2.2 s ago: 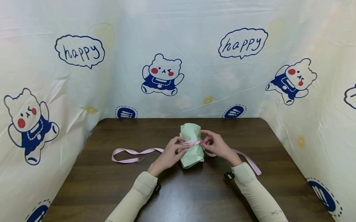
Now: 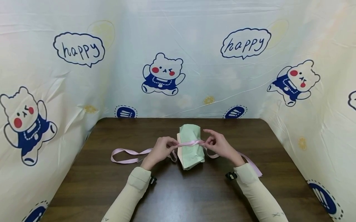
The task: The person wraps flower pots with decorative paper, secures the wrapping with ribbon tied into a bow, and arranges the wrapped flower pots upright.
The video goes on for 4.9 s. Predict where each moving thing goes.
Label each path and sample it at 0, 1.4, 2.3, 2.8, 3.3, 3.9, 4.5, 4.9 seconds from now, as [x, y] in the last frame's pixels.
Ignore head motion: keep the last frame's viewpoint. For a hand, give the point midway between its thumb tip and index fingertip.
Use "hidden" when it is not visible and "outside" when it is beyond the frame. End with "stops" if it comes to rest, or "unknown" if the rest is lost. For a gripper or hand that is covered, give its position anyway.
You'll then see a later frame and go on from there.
left hand: [172, 147] [157, 151] [157, 151] [158, 153] [171, 149] [189, 151] stops
right hand: [198, 138] [209, 152] [206, 147] [194, 144] [192, 145] [194, 147] [197, 144] [193, 145]

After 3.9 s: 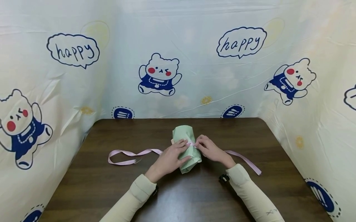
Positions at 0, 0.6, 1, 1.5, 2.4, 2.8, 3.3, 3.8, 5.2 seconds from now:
right hand: [191, 147] [195, 144] [190, 145] [191, 143] [192, 145] [192, 143] [194, 144] [194, 143] [189, 139]

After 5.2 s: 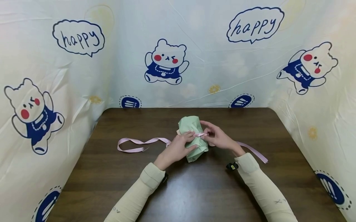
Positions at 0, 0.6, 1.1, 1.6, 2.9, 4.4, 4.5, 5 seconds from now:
left hand: [193, 141] [193, 141] [193, 140] [192, 141] [192, 140] [176, 138] [174, 138] [173, 143]
right hand: [196, 130] [197, 130] [201, 131] [208, 129] [212, 138] [210, 139] stops

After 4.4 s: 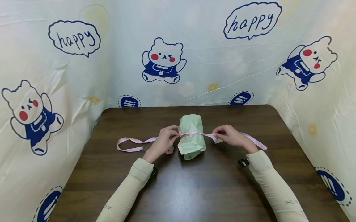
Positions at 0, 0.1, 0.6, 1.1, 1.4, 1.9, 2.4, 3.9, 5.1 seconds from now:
pink satin ribbon: [192, 133] [191, 133] [191, 133] [192, 133] [193, 133] [193, 132] [193, 131] [193, 125] [190, 127]
left hand: [174, 137] [173, 137] [172, 142] [173, 134] [177, 123] [177, 121] [181, 119] [191, 130] [184, 126]
right hand: [209, 137] [209, 137] [208, 136] [206, 136] [205, 136] [200, 130] [194, 131] [186, 123] [186, 123]

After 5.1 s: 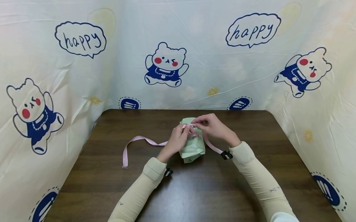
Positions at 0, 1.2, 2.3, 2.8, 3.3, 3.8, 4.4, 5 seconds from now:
right hand: [188, 126] [188, 124] [188, 119] [184, 127] [189, 136] [187, 133] [193, 130] [190, 131]

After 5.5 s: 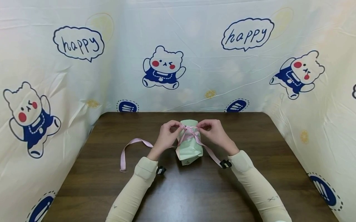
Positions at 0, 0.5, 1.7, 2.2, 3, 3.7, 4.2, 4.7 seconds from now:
left hand: [178, 127] [175, 126] [165, 134] [162, 136] [157, 146] [154, 146] [165, 144] [176, 147]
right hand: [192, 128] [196, 126] [200, 138] [205, 136] [209, 139] [211, 141] [198, 138] [195, 146]

